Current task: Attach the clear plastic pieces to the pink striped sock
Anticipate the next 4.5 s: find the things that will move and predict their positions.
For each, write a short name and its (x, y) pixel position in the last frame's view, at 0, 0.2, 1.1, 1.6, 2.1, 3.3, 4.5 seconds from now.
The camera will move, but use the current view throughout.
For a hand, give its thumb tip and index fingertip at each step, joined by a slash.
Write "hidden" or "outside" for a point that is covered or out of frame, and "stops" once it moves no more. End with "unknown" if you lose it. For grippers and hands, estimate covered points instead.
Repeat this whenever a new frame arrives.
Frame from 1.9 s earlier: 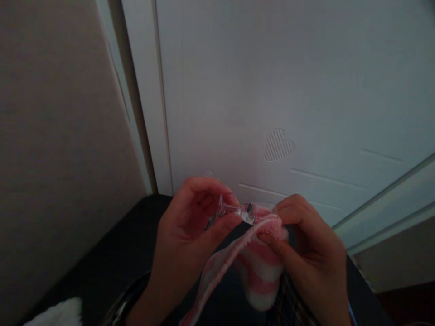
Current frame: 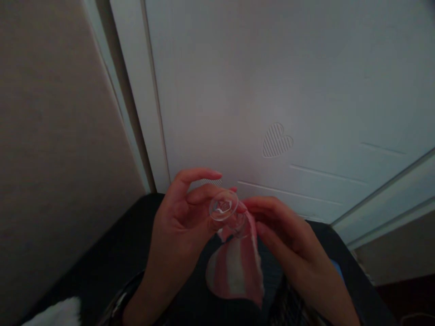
pink and white striped cloth: (238, 264) (238, 275) (226, 264) (242, 250) (244, 249) (211, 235) (221, 240)
small clear stemmed glass: (228, 213) (229, 216) (228, 215) (245, 199) (243, 207) (255, 209) (240, 212)
left hand: (233, 207)/(219, 179) (234, 209)/(219, 179) (236, 212)/(218, 177) (258, 237)/(250, 187) (256, 229)/(251, 196) (241, 218)/(244, 201) (249, 220)/(241, 206)
right hand: (257, 226)/(244, 210) (245, 234)/(237, 214) (232, 236)/(225, 229) (252, 216)/(239, 214) (256, 218)/(234, 201) (263, 221)/(258, 194) (249, 232)/(265, 207)

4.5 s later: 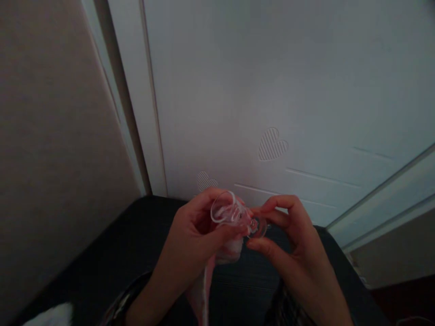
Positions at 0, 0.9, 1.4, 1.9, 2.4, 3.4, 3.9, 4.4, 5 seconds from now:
pink and white striped cloth: (219, 246) (223, 287) (211, 255) (233, 244) (226, 234) (226, 228) (236, 242) (230, 251) (244, 250)
small clear stemmed glass: (238, 217) (255, 229) (268, 222) (265, 216) (262, 216) (259, 207) (255, 208) stops
left hand: (246, 226)/(239, 211) (250, 236)/(259, 230) (238, 219)/(234, 221) (234, 217)/(233, 221) (242, 220)/(239, 221) (226, 195)/(226, 197) (235, 207)/(236, 187) (237, 212)/(237, 195) (248, 225)/(249, 207)
right hand: (247, 237)/(262, 213) (241, 233)/(252, 214) (278, 210)/(280, 204) (284, 204)/(281, 202) (276, 209)/(279, 205) (269, 208)/(278, 200) (263, 214)/(271, 203) (267, 214)/(272, 202) (268, 214)/(271, 191)

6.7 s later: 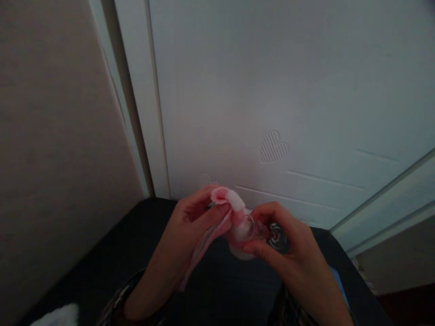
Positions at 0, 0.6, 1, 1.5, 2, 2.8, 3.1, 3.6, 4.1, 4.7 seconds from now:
pink and white striped cloth: (224, 225) (233, 232) (231, 223) (228, 216) (250, 206) (241, 238) (245, 253) (243, 250) (242, 259) (240, 266)
small clear stemmed glass: (262, 231) (253, 225) (254, 213) (253, 222) (260, 221) (274, 220) (263, 217) (266, 209) (263, 217) (252, 215)
left hand: (233, 205)/(234, 202) (246, 217)/(248, 202) (236, 206)/(239, 191) (214, 191)/(230, 191) (228, 258)/(271, 266) (251, 230)/(258, 205) (252, 236)/(247, 195) (235, 210)/(244, 196) (239, 236)/(248, 200) (248, 234)/(246, 209)
right hand: (245, 241)/(250, 227) (243, 230)/(246, 213) (259, 217)/(261, 215) (259, 221)/(258, 222) (270, 224)/(268, 225) (269, 222)/(269, 220) (269, 222)/(274, 224) (270, 217)/(274, 212) (266, 225)/(270, 224) (264, 220)/(263, 223)

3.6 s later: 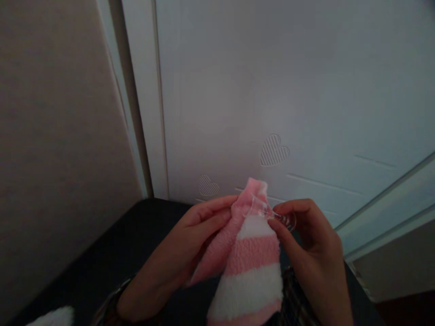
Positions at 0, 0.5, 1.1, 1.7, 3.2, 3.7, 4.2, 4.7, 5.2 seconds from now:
pink and white striped cloth: (246, 254) (245, 263) (243, 271) (246, 280) (247, 286) (244, 276) (249, 275) (245, 273) (222, 242)
small clear stemmed glass: (269, 213) (266, 221) (255, 219) (256, 225) (243, 229) (241, 219) (258, 226) stops
left hand: (238, 214)/(247, 199) (242, 240)/(252, 204) (251, 238)/(250, 213) (253, 243)/(250, 229) (247, 242)/(264, 221) (240, 230)/(253, 211) (246, 231)/(255, 216) (232, 216)/(243, 210) (228, 210)/(246, 200)
right hand: (273, 221)/(277, 216) (269, 229)/(273, 229) (267, 225)/(267, 228) (265, 229)/(269, 224) unknown

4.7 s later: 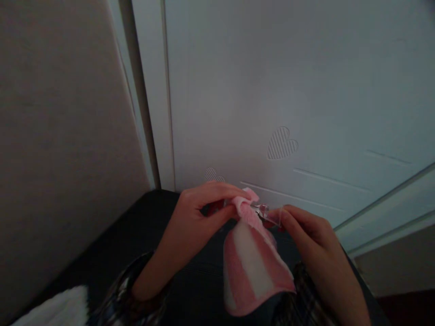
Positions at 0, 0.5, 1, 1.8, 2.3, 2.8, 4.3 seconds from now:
pink and white striped cloth: (253, 258) (230, 229) (237, 243) (227, 267) (233, 241) (204, 210) (156, 261)
small clear stemmed glass: (265, 214) (267, 215) (267, 221) (267, 215) (307, 227) (289, 229) (281, 231)
left hand: (240, 205)/(251, 200) (237, 200)/(254, 190) (257, 222)/(264, 222) (258, 221)/(259, 225) (237, 205)/(250, 209) (201, 172)/(210, 164) (134, 234)/(140, 234)
right hand: (277, 213)/(266, 222) (282, 213)/(275, 236) (277, 217)/(272, 236) (272, 221)/(271, 203) (314, 217)/(310, 215) (290, 219)/(290, 220) (224, 245)/(225, 237)

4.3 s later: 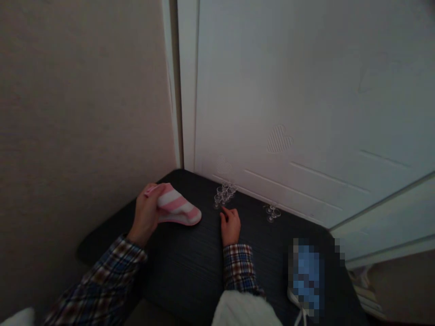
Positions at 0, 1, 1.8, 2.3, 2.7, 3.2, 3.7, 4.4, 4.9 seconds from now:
pink and white striped cloth: (173, 205) (192, 198) (210, 275) (196, 287) (198, 288) (193, 292) (198, 274) (197, 262) (192, 263)
small clear stemmed glass: (218, 202) (216, 204) (243, 251) (217, 275) (221, 269) (217, 266) (214, 260) (214, 245) (213, 246)
left hand: (163, 185)/(166, 187) (185, 183)/(188, 184) (212, 242)/(213, 240) (196, 268)/(199, 256) (194, 282)/(196, 268) (182, 294)/(187, 278) (193, 257)/(192, 254) (203, 241)/(205, 240) (202, 240)/(204, 239)
right hand: (220, 213)/(223, 209) (213, 206)/(217, 204) (234, 262)/(236, 255) (206, 286)/(213, 280) (212, 285)/(220, 277) (214, 282)/(221, 276) (212, 269)/(217, 264) (210, 256)/(215, 249) (209, 257)/(214, 249)

